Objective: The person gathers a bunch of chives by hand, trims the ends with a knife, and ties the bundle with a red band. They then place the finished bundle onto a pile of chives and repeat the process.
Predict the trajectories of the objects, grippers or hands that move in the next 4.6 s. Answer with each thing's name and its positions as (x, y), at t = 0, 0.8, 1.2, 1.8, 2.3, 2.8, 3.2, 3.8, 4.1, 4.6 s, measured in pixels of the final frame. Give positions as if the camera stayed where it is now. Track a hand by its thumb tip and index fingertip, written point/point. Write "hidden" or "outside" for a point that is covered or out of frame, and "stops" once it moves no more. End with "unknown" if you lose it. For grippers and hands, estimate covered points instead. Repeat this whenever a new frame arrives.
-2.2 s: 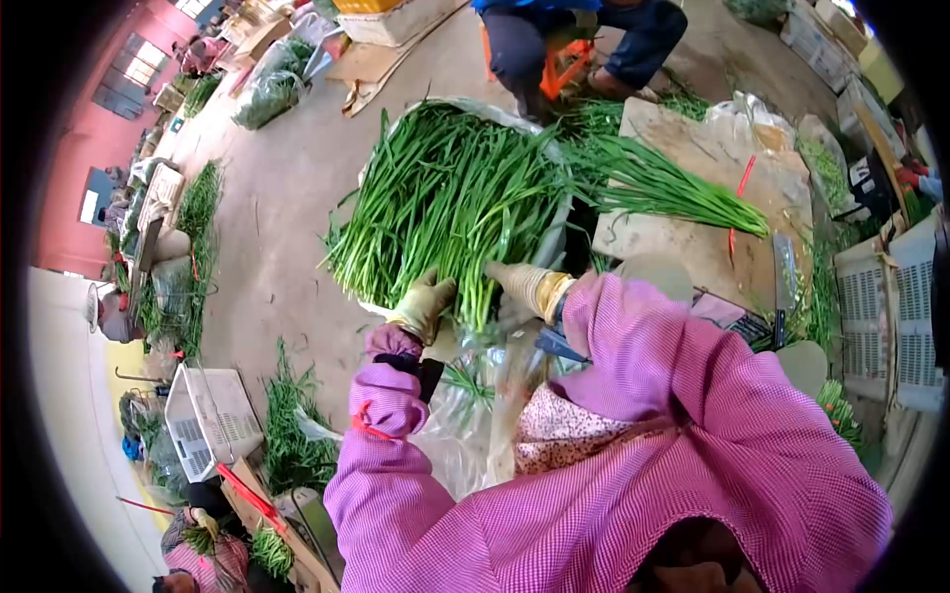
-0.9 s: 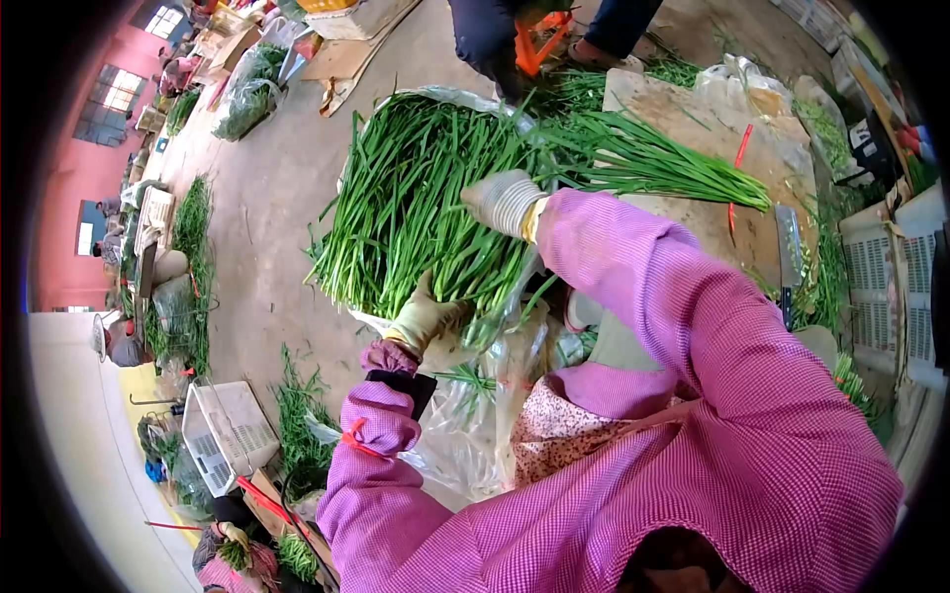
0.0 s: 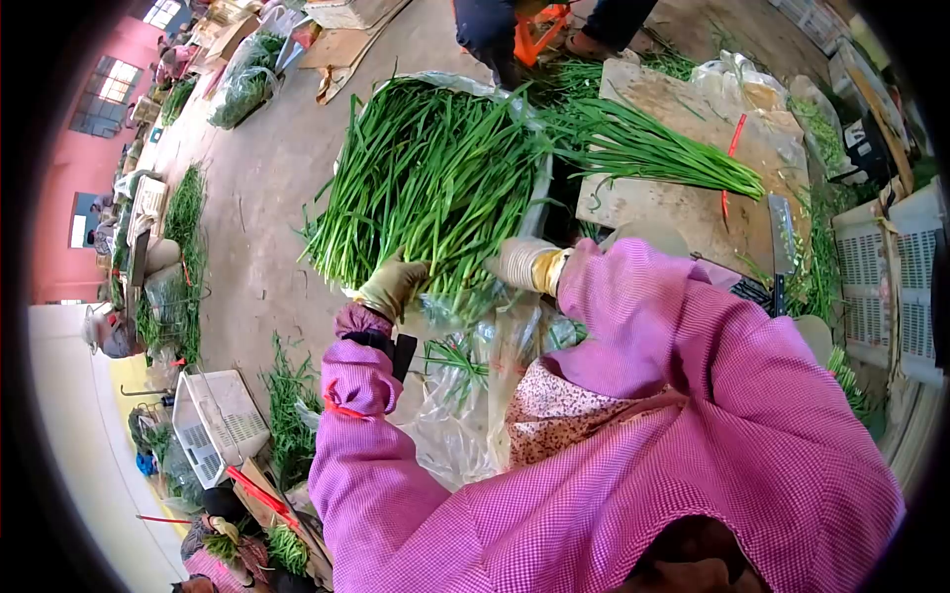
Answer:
bunch of green chives: (468, 230) (474, 244) (474, 228) (487, 227) (491, 224) (494, 224) (497, 224) (511, 217) (514, 221) (487, 229)
left hand: (428, 260)/(425, 250) (437, 259)/(429, 247) (452, 267)/(423, 242) (502, 298)/(454, 266) (476, 277)/(467, 254) (486, 287)/(482, 283) (483, 285)/(441, 252) (431, 290)/(402, 257) (482, 264)/(483, 289) (502, 284)/(506, 261)
right hand: (487, 262)/(508, 266) (484, 346)/(500, 327) (468, 239)/(485, 276) (465, 267)/(482, 288) (477, 260)/(484, 277) (477, 270)/(502, 281) (483, 262)/(491, 272) (522, 229)/(521, 240) (522, 239)/(520, 250) (485, 314)/(508, 298)

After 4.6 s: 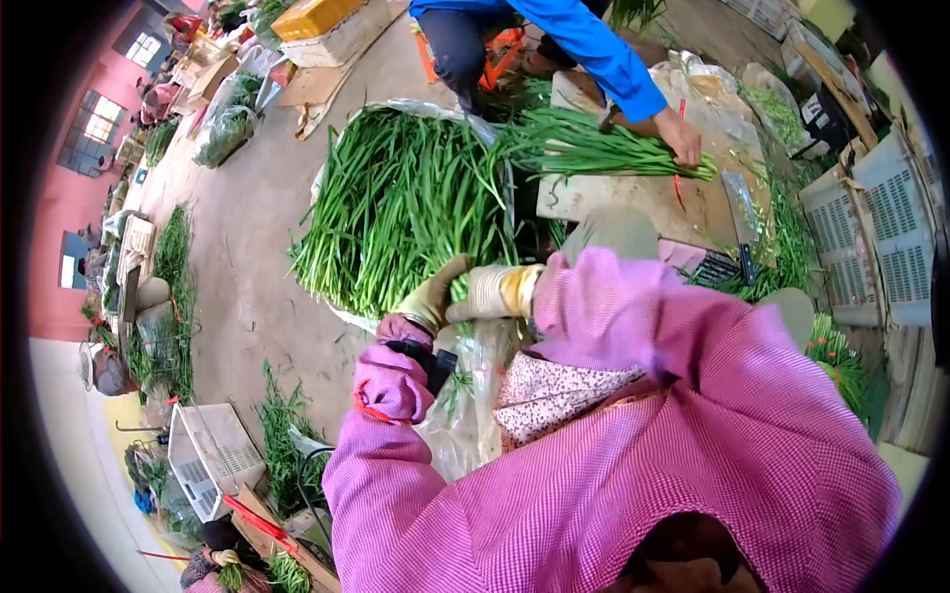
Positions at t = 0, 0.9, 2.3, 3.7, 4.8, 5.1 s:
bunch of green chives: (453, 225) (459, 223) (414, 180) (392, 336) (787, 87) (779, 115)
left hand: (470, 273)/(473, 254) (483, 283)/(475, 279) (478, 283)/(445, 260) (451, 418)/(480, 375) (774, 211)/(766, 179) (760, 198)/(757, 186)
right hand: (455, 299)/(478, 288) (447, 264)/(454, 291) (450, 152)/(397, 220) (497, 387)/(480, 300) (816, 204)/(803, 161) (808, 198)/(806, 143)

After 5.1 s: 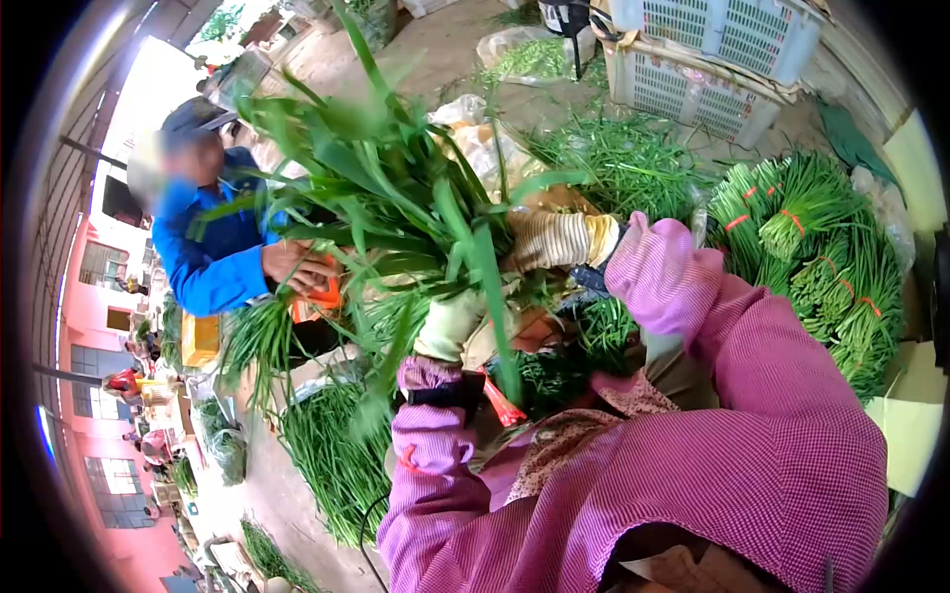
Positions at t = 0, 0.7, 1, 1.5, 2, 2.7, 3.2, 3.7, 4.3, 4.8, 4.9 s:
bunch of green chives: (416, 215) (431, 172) (392, 194) (366, 290) (531, 441) (498, 460) (501, 473) (514, 482) (511, 468) (504, 477) (505, 477)
left hand: (495, 284)/(491, 265) (503, 243)/(458, 209) (478, 265)/(470, 249) (468, 357)/(474, 346) (523, 430)/(562, 433) (507, 528)/(503, 494) (525, 542)/(498, 503) (532, 547)/(519, 517) (520, 548)/(508, 508) (517, 550)/(507, 519) (518, 552)/(508, 521)
right hand: (495, 277)/(453, 207) (500, 174)/(462, 170) (474, 171)/(443, 190) (480, 283)/(457, 283) (546, 493)/(509, 483) (541, 344)/(522, 322) (519, 384)/(531, 390) (532, 356)/(538, 364) (603, 249)/(603, 238) (551, 364)/(553, 362) (564, 316)/(568, 315)

